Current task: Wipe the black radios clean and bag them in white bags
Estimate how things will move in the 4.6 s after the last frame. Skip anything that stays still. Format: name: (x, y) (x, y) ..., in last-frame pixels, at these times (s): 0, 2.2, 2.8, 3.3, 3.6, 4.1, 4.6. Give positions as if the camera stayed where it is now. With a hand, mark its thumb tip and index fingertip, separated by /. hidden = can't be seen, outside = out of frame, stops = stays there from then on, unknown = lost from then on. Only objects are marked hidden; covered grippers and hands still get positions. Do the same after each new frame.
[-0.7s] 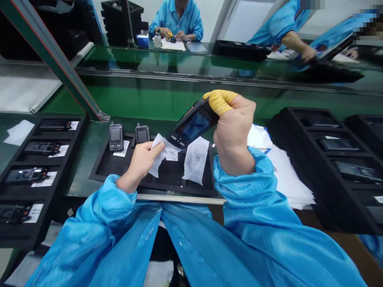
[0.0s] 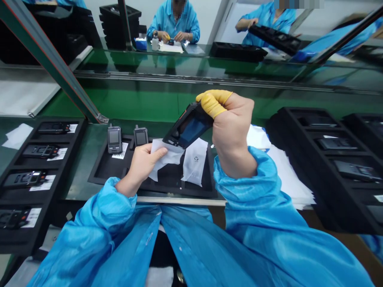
black radio: (141, 137) (141, 137) (141, 137) (142, 134) (146, 124) (146, 130) (143, 130)
white bag: hidden (280, 155) (142, 167) (131, 172) (134, 169) (143, 171) (143, 167)
left hand: (169, 149)/(164, 153) (192, 140)/(186, 137) (142, 148)/(140, 154) (135, 157)/(133, 155) (139, 160)/(138, 156) (144, 157)/(142, 159) (141, 149)/(141, 153)
right hand: (201, 93)/(196, 100) (289, 138)/(287, 137) (155, 129)/(155, 125) (141, 121)/(139, 120) (159, 94)/(155, 97) (157, 98)/(153, 100) (145, 103)/(144, 105)

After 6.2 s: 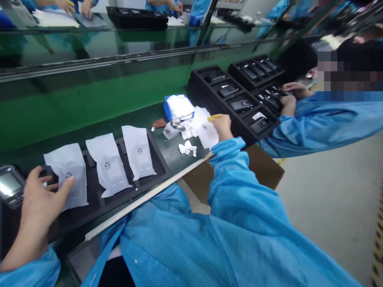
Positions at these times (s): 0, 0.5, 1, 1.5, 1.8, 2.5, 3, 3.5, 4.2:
black radio: (10, 186) (10, 186) (10, 186) (19, 183) (25, 181) outside outside outside (15, 221)
white bag: (205, 128) (202, 127) outside (1, 249) outside outside outside outside outside
left hand: (77, 173)/(46, 157) (89, 180)/(66, 167) (38, 177)/(81, 163) outside outside outside outside/(2, 233) (6, 225)/(19, 227) outside/(3, 212)

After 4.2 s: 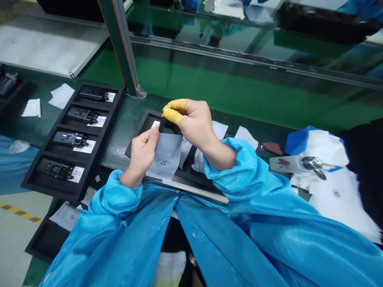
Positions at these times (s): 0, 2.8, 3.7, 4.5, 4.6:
black foam tray: hidden outside hidden (196, 149) (199, 149)
black radio: hidden outside hidden (147, 128) (153, 131)
black radio: hidden outside hidden (182, 137) (183, 138)
black radio: hidden outside outside (210, 156) (199, 154)
black radio: hidden outside hidden (255, 171) (250, 170)
left hand: (161, 128)/(166, 130) outside outside (188, 168)/(189, 176) (189, 170)/(186, 184)
right hand: (162, 110)/(158, 113) outside unknown

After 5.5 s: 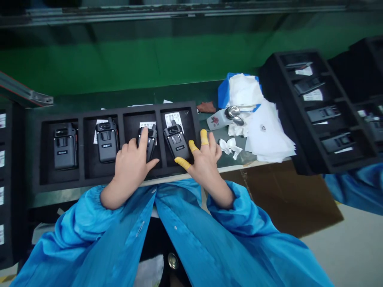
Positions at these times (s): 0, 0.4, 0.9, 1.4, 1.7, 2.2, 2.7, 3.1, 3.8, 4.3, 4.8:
black radio: (107, 141) (107, 141) (107, 141) (107, 141) (107, 141) (107, 141) (107, 141) (107, 141) (107, 141) (107, 141) (95, 142)
black radio: (148, 143) (135, 134) (146, 143) (149, 147) (149, 152) (132, 145) (146, 142) (140, 129) (141, 119) (137, 119) (137, 119)
black radio: (176, 141) (172, 145) (173, 145) (182, 147) (187, 148) (181, 141) (180, 143) (185, 123) (175, 117) stops
left hand: (151, 158)/(144, 128) (143, 148)/(122, 121) (154, 157)/(133, 128) (149, 157)/(140, 135) (148, 156)/(143, 140) (136, 142)/(136, 132) (156, 167)/(134, 120) (144, 136)/(140, 118) (134, 139)/(130, 122) (80, 156)/(51, 140) (71, 157)/(46, 138)
right hand: (175, 155)/(188, 143) (166, 165)/(177, 145) (165, 164)/(177, 146) unknown

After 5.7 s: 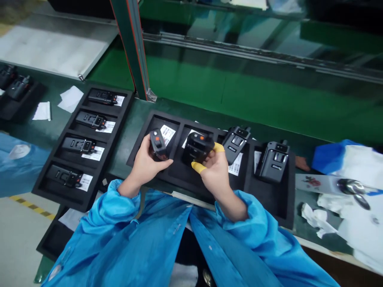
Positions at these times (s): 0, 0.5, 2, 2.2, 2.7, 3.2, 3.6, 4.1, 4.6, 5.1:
black radio: (158, 145) (167, 150) (176, 152) (191, 163) (240, 174) (268, 187) (265, 183) (263, 183) (260, 193) (255, 197)
black radio: (199, 147) (201, 155) hidden (202, 131) stops
small white wipe: (313, 216) (313, 216) (313, 216) (313, 216) (313, 216) (315, 213) (300, 210) (299, 205) (354, 185) (305, 193)
left hand: (172, 158)/(160, 137) (171, 157)/(161, 137) (165, 142)/(180, 144) (174, 147)/(199, 148) (238, 194)/(231, 158) (258, 201)/(258, 174) (258, 199)/(255, 170) (256, 198)/(253, 169) (254, 202)/(257, 179) (241, 203)/(259, 183)

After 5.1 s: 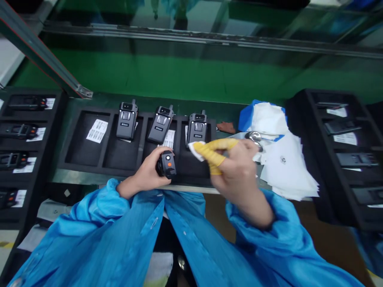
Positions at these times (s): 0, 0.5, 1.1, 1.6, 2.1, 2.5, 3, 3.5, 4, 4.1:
black radio: (166, 164) (168, 168) (167, 168) (168, 168) (110, 123) (96, 116) (86, 120) stops
black radio: (126, 120) (126, 120) (126, 120) (126, 120) (126, 120) (126, 120) (126, 117) (130, 149) (126, 151) (127, 151)
small white wipe: (196, 150) (171, 162) (171, 153) (171, 153) (183, 159) (184, 160) (183, 159) (132, 137) (137, 133) (127, 136)
left hand: (167, 173)/(172, 152) (170, 176)/(174, 155) (171, 175)/(173, 154) (171, 175)/(172, 155) (129, 135)/(108, 106) (108, 119)/(91, 98) (133, 127)/(118, 98) (130, 159)/(133, 137) stops
right hand: (211, 156)/(192, 149) (188, 164)/(171, 170) (186, 160)/(175, 163) (187, 160)/(174, 163) (194, 167)/(189, 170) (193, 167)/(187, 169) (193, 163)/(186, 164) (148, 139)/(131, 134) (151, 138)/(131, 134) (142, 140)/(126, 137)

